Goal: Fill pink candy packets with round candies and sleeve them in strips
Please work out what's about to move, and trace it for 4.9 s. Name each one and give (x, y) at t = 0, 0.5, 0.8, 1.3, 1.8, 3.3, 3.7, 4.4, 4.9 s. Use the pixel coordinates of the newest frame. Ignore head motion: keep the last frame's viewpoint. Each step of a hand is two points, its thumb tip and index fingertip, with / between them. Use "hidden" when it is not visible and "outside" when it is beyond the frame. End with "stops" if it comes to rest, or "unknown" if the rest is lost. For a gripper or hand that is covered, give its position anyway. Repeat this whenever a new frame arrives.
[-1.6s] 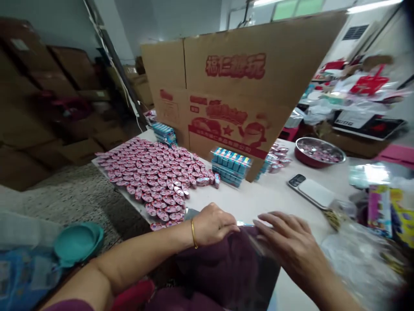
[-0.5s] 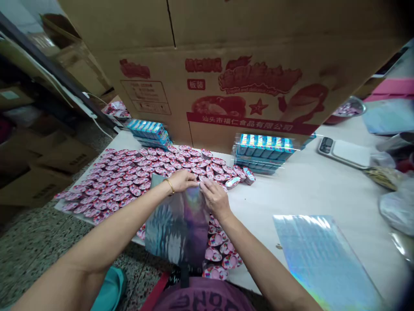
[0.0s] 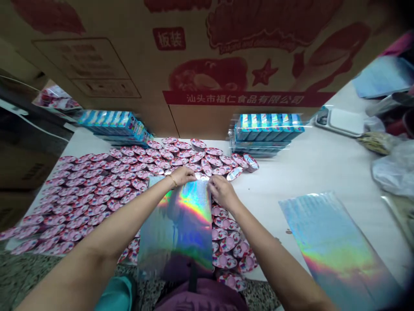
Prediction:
holographic sticker sheet: (177, 226) (173, 223) (175, 223) (175, 224) (176, 224) (185, 214) stops
small holographic sticker strip: hidden hidden hidden hidden hidden (218, 175) (231, 168) (242, 160) (240, 160)
left hand: (196, 180)/(193, 182) (194, 178)/(191, 180) (195, 178)/(193, 180) (196, 178)/(193, 180) (198, 179)/(195, 181) (205, 169)/(210, 170) (225, 164)/(222, 159) (234, 154)/(232, 144) (200, 169)/(197, 163)
right hand: (209, 184)/(207, 186) (201, 183)/(197, 180) (199, 182)/(196, 177) (201, 183)/(197, 180) (201, 180)/(201, 182) (227, 176)/(227, 178) (242, 170)/(239, 173) (248, 163)/(248, 166) (254, 171)/(248, 165)

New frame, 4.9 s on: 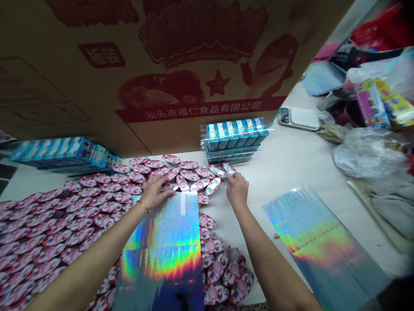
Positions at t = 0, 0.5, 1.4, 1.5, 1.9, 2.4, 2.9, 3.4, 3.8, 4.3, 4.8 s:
small holographic sticker strip: (217, 171) (217, 171) (224, 167) (224, 166) (217, 167) (221, 173) stops
small holographic sticker strip: hidden hidden hidden hidden hidden hidden hidden hidden hidden (186, 200) (204, 183)
left hand: (175, 190)/(172, 182) (205, 176)/(208, 170) (220, 175)/(219, 168) (219, 175)/(218, 167) (209, 161)/(214, 160) (218, 166)/(215, 162) (215, 168)/(215, 160) (207, 167)/(207, 162) (174, 201)/(171, 192) (174, 199)/(173, 191) (202, 183)/(201, 179)
right hand: (232, 181)/(226, 175) (227, 175)/(227, 177) (224, 166)/(227, 169) (224, 166)/(227, 168) (227, 170)/(229, 172) (227, 175)/(230, 177) (230, 176)/(229, 173) (231, 175)/(226, 173) (190, 195)/(187, 187) (189, 200)/(187, 201) (213, 181)/(212, 182)

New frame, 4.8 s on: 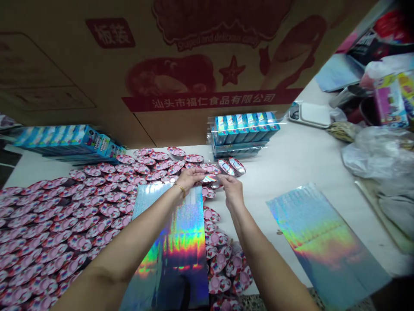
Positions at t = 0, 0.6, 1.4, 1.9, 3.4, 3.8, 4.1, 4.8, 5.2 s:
small holographic sticker strip: (210, 176) (210, 167) stops
small holographic sticker strip: hidden hidden (196, 185) (194, 168) (194, 158) stops
small holographic sticker strip: hidden hidden hidden hidden (177, 183) (191, 182) (194, 172) stops
left hand: (208, 176)/(206, 172) (203, 162)/(205, 157) (180, 191)/(179, 182) (189, 167)/(190, 163) (172, 188)/(170, 182) (179, 174)/(186, 176) (188, 171)/(187, 166) (187, 163)/(188, 157) (160, 193)/(158, 185)
right hand: (219, 175)/(218, 176) (220, 170)/(221, 169) (200, 190)/(198, 191) (202, 163)/(202, 167) (180, 189)/(178, 189) (200, 176)/(200, 178) (202, 172)/(202, 173) (205, 171)/(205, 171) (172, 188)/(169, 181)

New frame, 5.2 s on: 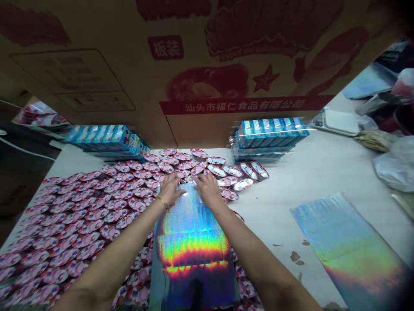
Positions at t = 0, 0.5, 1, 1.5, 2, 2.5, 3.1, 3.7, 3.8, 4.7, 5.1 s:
small holographic sticker strip: hidden (201, 195) (230, 181) (224, 190) (224, 190) (226, 192) stops
small holographic sticker strip: hidden hidden hidden hidden hidden hidden hidden (178, 190) (181, 196) (228, 180) (227, 181)
left hand: (185, 191)/(183, 183) (184, 190)/(184, 183) (223, 184)/(225, 179) (214, 185)/(217, 185) (220, 183)/(218, 182) (223, 188)/(222, 180) (197, 183)/(193, 174) (171, 197)/(168, 189) (170, 197)/(168, 189) (222, 181)/(220, 175) (203, 183)/(204, 176)
right hand: (197, 186)/(194, 179) (204, 191)/(203, 193) (239, 181)/(240, 184) (236, 196)/(235, 197) (236, 195)/(235, 198) (237, 195)/(236, 197) (232, 192)/(231, 190) (182, 195)/(180, 194) (184, 194)/(183, 196) (237, 176)/(236, 179) (242, 176)/(239, 175)

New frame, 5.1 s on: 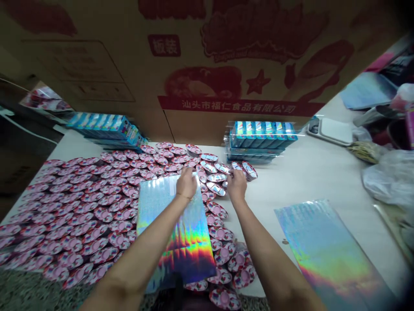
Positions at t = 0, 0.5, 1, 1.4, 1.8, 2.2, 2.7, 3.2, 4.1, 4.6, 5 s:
holographic sticker sheet: (175, 229) (173, 229) (172, 230) (175, 227) (175, 227) (175, 227) (175, 227) (174, 229) (175, 219) stops
small holographic sticker strip: hidden hidden hidden (179, 170) (189, 162) stops
small holographic sticker strip: hidden hidden hidden hidden hidden hidden hidden hidden (171, 172) (190, 153) (193, 148)
left hand: (192, 177)/(195, 170) (152, 190)/(151, 181) (151, 189)/(150, 181) (165, 164)/(174, 169) (187, 165)/(187, 163) (185, 164)/(186, 167) (181, 165)/(179, 163) (151, 186)/(150, 180) (155, 172)/(162, 169) (183, 148)/(184, 150) (188, 144)/(188, 145)
right hand: (230, 174)/(228, 173) (161, 184)/(161, 177) (165, 188)/(164, 186) (186, 169)/(188, 170) (194, 160)/(198, 162) (198, 158)/(197, 159) (200, 156)/(199, 156) (170, 176)/(167, 171) (177, 166)/(180, 172) (195, 152)/(196, 154) (200, 148)/(199, 151)

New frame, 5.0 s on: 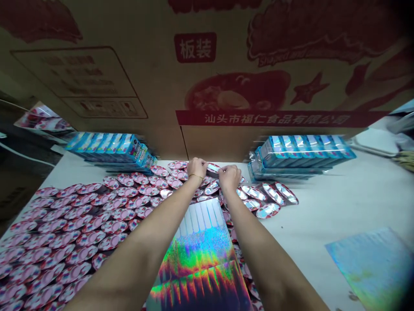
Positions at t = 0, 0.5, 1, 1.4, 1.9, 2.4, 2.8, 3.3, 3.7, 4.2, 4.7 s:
holographic sticker sheet: (199, 259) (199, 259) (195, 267) (195, 274) (194, 289) (187, 293) (174, 305) (170, 289) stops
small holographic sticker strip: hidden hidden hidden hidden hidden (162, 226) (160, 229) (186, 199) (194, 185) (193, 171) (192, 171)
left hand: (207, 163)/(206, 164) (210, 187)/(209, 184) (208, 202)/(211, 194) (196, 213)/(198, 199) (178, 227)/(176, 207) (165, 235)/(157, 212) (162, 239)/(156, 213) (183, 196)/(183, 190) (192, 183)/(190, 182) (187, 168)/(187, 170) (170, 173)/(170, 174)
right hand: (223, 168)/(221, 171) (226, 184)/(217, 182) (224, 190)/(215, 183) (222, 194)/(213, 188) (203, 209)/(198, 203) (165, 224)/(163, 213) (166, 221)/(164, 225) (196, 196)/(199, 195) (202, 182)/(205, 182) (204, 172)/(202, 172) (199, 177)/(198, 174)

